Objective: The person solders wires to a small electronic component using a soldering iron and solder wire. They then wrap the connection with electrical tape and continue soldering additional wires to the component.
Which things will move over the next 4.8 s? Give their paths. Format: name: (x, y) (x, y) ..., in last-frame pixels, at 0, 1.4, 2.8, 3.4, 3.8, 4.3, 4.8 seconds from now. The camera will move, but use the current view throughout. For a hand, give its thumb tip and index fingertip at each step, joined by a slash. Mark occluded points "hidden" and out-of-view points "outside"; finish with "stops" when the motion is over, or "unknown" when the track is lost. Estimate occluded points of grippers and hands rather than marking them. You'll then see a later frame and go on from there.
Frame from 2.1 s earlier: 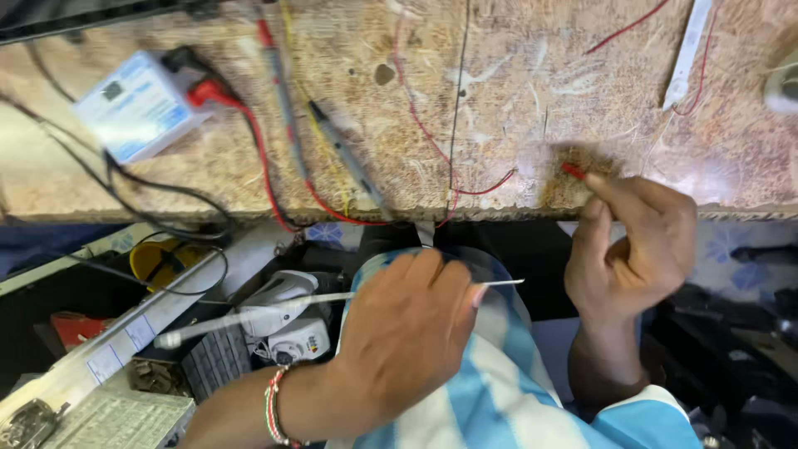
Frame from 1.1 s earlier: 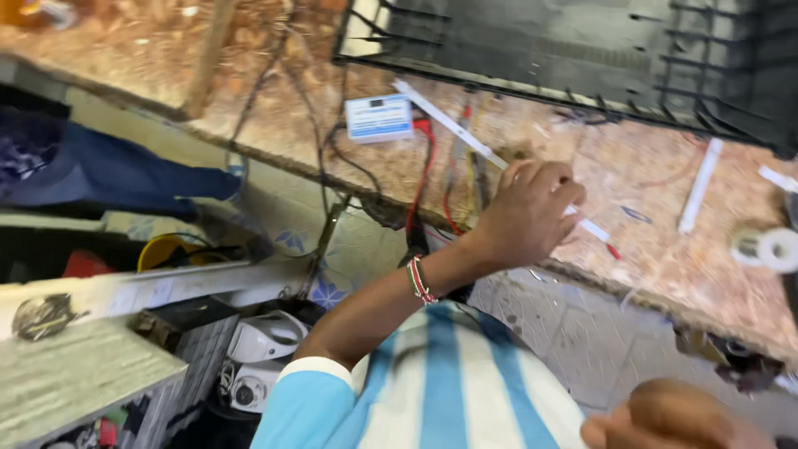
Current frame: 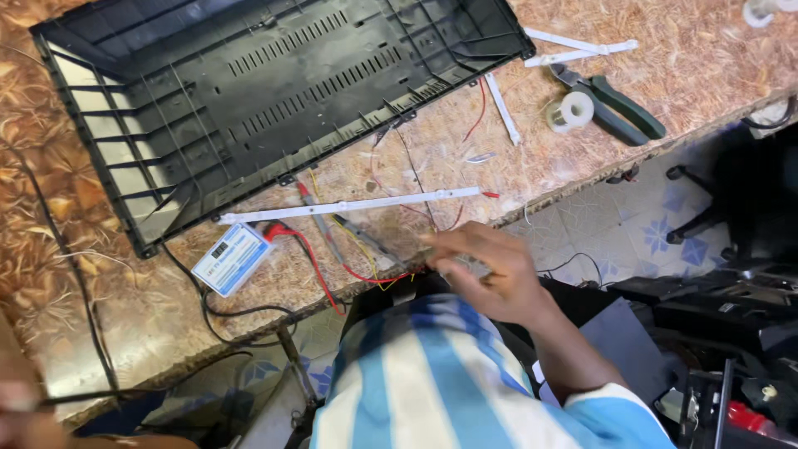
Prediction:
soldering iron: hidden (601, 207) (573, 231) (600, 253) (601, 253) (582, 220) (575, 211)
white solder wire spool: (571, 111) (545, 259) (462, 226) stops
right hand: (436, 264)/(426, 237) (579, 244)/(569, 241) (589, 235)/(595, 224) (610, 240)/(590, 269) (605, 240)/(589, 269) (613, 207)/(591, 251) (602, 192)/(591, 218)

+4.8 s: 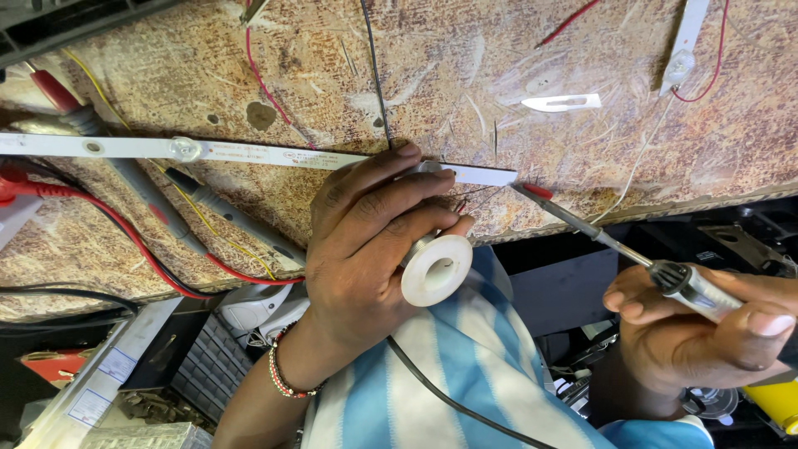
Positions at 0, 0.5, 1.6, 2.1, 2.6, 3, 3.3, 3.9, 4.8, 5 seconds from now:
soldering iron: (673, 279) (679, 284) (671, 282) (670, 290) (673, 290) (668, 286) (667, 286) (666, 287) (701, 321) (705, 347)
white solder wire spool: (435, 269) (436, 269) (435, 268) (435, 267) (438, 270) (439, 269) (439, 269) (436, 269) (431, 280) (430, 295)
left hand: (471, 220)/(454, 214) (471, 220)/(454, 214) (470, 220)/(454, 211) (468, 220)/(453, 211) (471, 224)/(456, 213) (471, 222)/(455, 213) (471, 221)/(454, 212) (472, 223)/(454, 213) (478, 247)/(461, 237) (482, 277)/(468, 261)
right hand: (773, 314)/(689, 293) (777, 332)/(699, 294) (767, 340)/(698, 295) (760, 344)/(647, 328) (763, 344)/(659, 323) (763, 343)/(673, 313) (763, 345)/(694, 300) (755, 348)/(649, 321) (796, 390)/(758, 327) (788, 414)/(757, 349)

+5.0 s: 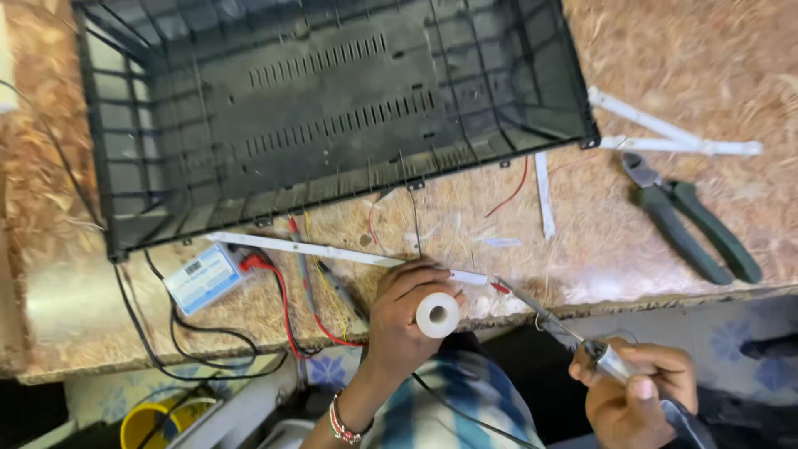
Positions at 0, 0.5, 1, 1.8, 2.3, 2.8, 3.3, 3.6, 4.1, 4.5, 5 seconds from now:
soldering iron: (597, 352) (662, 347) (679, 365) (681, 389) (678, 391) (659, 401) (598, 393) (551, 389) (544, 437) (549, 416) (656, 421)
white solder wire spool: (438, 314) (431, 308) (455, 276) (483, 237) stops
left hand: (462, 297)/(454, 287) (461, 303)/(450, 291) (490, 284)/(471, 265) (471, 297)/(449, 251) (400, 347)/(402, 328) (381, 347)/(385, 329) (379, 343)/(394, 335) (382, 337)/(387, 337) (382, 344)/(384, 342) (383, 333)/(386, 328) (374, 312)/(386, 302)
right hand: (640, 378)/(632, 357) (681, 355)/(666, 360) (712, 379)/(692, 375) (723, 405)/(704, 400) (719, 401)/(698, 394) (703, 413)/(676, 403) (647, 405)/(618, 398) (598, 407)/(572, 395) outside/(563, 446) (604, 437)/(571, 420) (719, 438)/(679, 426)

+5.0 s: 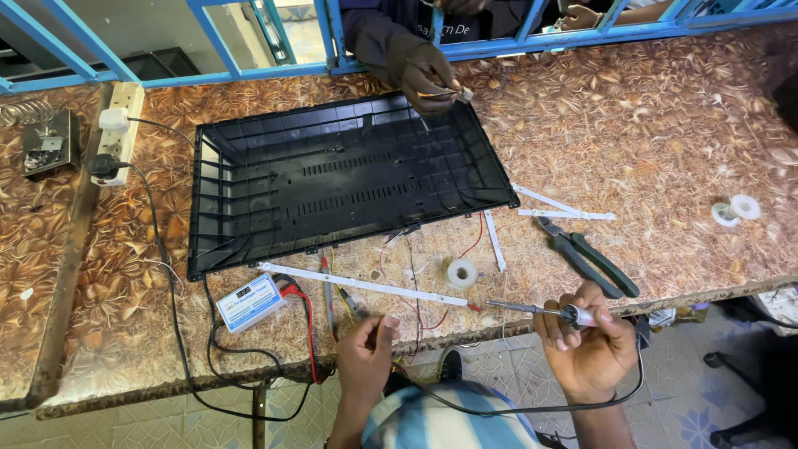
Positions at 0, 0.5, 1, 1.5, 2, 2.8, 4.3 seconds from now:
soldering iron: (570, 314) (647, 342) (682, 368) (676, 367) (668, 360) (627, 335) (608, 312)
small component with wires: (465, 95) (465, 95) (465, 95) (462, 103) (468, 111) (405, 182) (432, 220)
left hand: (389, 322)/(396, 321) (432, 221)/(441, 233) (448, 121)/(430, 108) (438, 105)/(436, 103) (446, 113)/(447, 111) (367, 156)/(383, 159) (387, 190)/(405, 187)
right hand: (599, 312)/(580, 313) (679, 348)/(661, 342) (717, 378)/(695, 368) (708, 379)/(690, 370) (705, 372)/(687, 369) (659, 342)/(640, 337) (618, 348)/(611, 325)

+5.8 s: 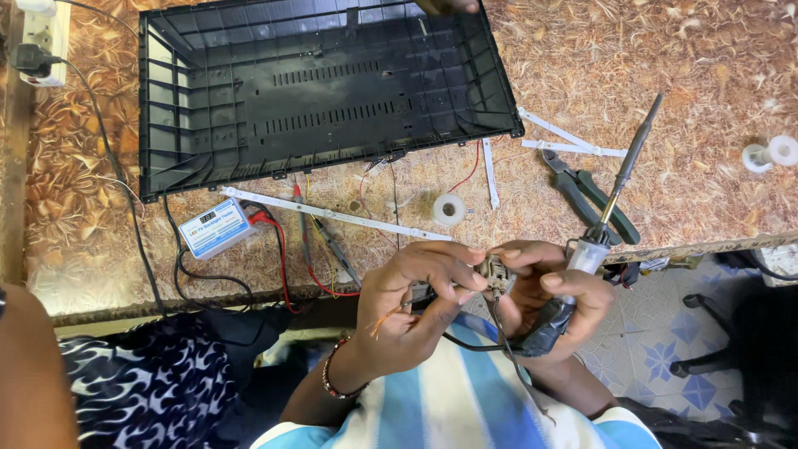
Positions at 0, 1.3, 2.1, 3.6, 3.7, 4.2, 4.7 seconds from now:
soldering iron: (598, 237) (647, 155) (671, 93) (495, 133) (506, 142) (515, 168) (462, 178)
small component with wires: (494, 276) (532, 190) (552, 152) (426, 171) (434, 177) (438, 210) (410, 224)
left hand: (461, 291)/(451, 292) (518, 206)/(476, 156) (540, 169)/(511, 135) (394, 181)/(405, 174) (403, 185)/(412, 178) (409, 213)/(414, 209) (428, 287)/(418, 295)
right hand: (501, 301)/(552, 285) (522, 207)/(573, 205) (551, 177)/(595, 158) (426, 196)/(450, 185) (434, 203)/(461, 194) (433, 231)/(473, 224) (412, 242)/(423, 238)

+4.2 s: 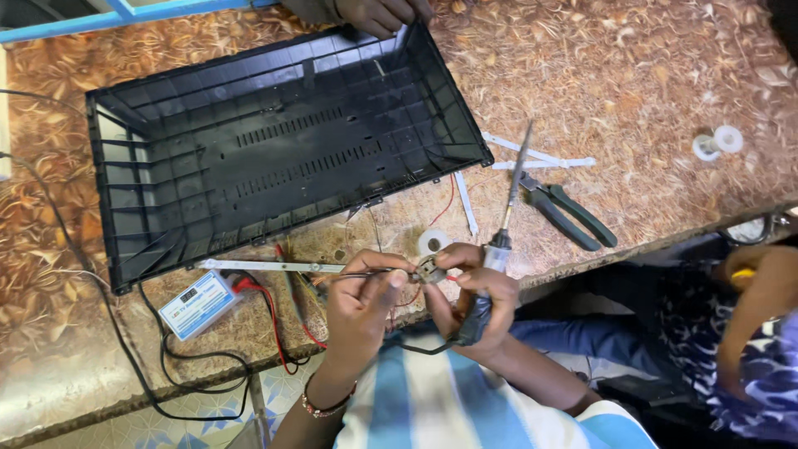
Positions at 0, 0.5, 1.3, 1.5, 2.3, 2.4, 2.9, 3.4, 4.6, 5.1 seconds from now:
soldering iron: (501, 242) (450, 251) (305, 267) (200, 290) outside outside outside outside hidden hidden
small component with wires: (429, 269) (403, 285) (487, 241) (480, 239) (523, 224) (526, 234) (519, 244) (507, 223) (377, 328) (385, 327)
left hand: (401, 278)/(405, 271) (431, 344)/(421, 352) (348, 378)/(365, 365) (241, 416)/(275, 386) outside outside outside outside/(12, 321) (366, 318)/(383, 316) (378, 314)/(391, 314)
right hand: (427, 289)/(466, 280) (407, 302)/(419, 298) (494, 241)/(498, 194) (489, 244)/(492, 196) (528, 227)/(528, 195) (533, 239)/(532, 205) (526, 248)/(523, 217) (520, 227)/(506, 203) (530, 202)/(521, 194) (523, 211)/(524, 196)

